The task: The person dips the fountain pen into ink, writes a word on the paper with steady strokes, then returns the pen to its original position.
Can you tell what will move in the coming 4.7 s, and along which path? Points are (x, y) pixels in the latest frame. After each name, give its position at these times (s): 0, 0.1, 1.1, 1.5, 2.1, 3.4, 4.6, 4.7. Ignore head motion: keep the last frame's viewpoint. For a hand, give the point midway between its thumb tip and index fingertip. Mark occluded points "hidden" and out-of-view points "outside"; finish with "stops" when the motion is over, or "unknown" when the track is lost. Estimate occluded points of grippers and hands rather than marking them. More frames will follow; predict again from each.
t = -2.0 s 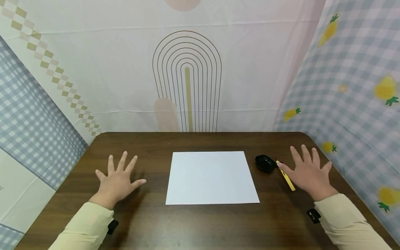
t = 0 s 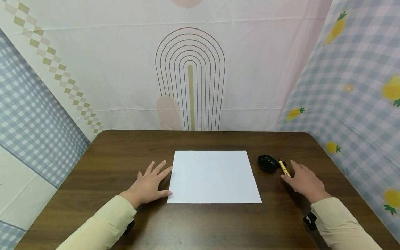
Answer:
yellow fountain pen: (288, 175) (288, 175) (288, 175) (288, 176) (288, 176) (290, 173) (282, 168) (282, 168)
right hand: (288, 169) (288, 169) (291, 172) (290, 175) (290, 179) (292, 179) (287, 175) (287, 176)

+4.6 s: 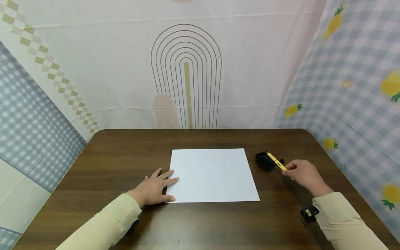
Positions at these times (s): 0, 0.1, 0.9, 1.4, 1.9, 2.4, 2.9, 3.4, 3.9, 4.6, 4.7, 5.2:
yellow fountain pen: (280, 165) (280, 165) (280, 165) (279, 165) (278, 165) (278, 162) (278, 161) (278, 159) (278, 158) (276, 154) stops
right hand: (285, 173) (285, 173) (284, 170) (284, 169) (284, 168) (282, 164) (281, 160) (281, 158) (280, 155) (278, 152) stops

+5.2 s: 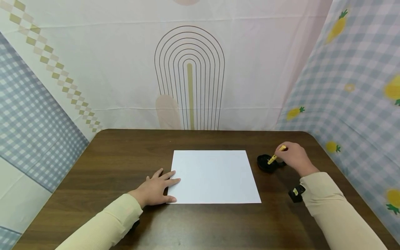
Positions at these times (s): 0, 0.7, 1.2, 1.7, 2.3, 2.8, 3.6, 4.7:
yellow fountain pen: (277, 155) (277, 155) (277, 155) (278, 153) (277, 152) (267, 150) (253, 152) (237, 152)
right hand: (278, 152) (277, 154) (275, 157) (275, 154) (274, 151) (264, 149) (251, 150) (236, 151)

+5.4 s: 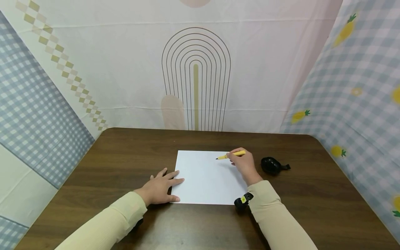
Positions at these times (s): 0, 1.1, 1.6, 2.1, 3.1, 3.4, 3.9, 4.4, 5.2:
yellow fountain pen: (231, 156) (218, 158) (215, 160) (212, 160) (215, 160) (218, 159) (223, 159) (228, 159) (236, 158)
right hand: (230, 154) (216, 157) (213, 159) (211, 160) (215, 159) (218, 159) (223, 159) (228, 159) (235, 159)

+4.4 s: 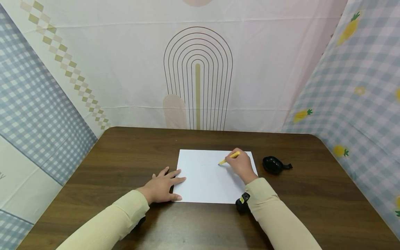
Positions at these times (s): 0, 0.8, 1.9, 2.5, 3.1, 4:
yellow fountain pen: (229, 158) (237, 158) (245, 159) (247, 159) (246, 155) (238, 151)
right hand: (229, 158) (237, 158) (245, 159) (246, 159) (245, 154) (237, 150)

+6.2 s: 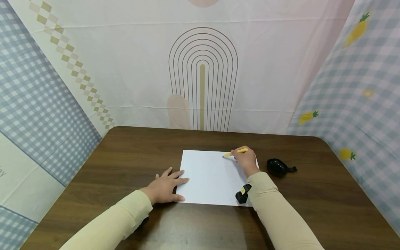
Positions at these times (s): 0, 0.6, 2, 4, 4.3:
yellow fountain pen: (236, 153) (234, 155) (231, 163) (224, 173) (223, 175)
right hand: (235, 152) (234, 154) (230, 161) (223, 173) (222, 175)

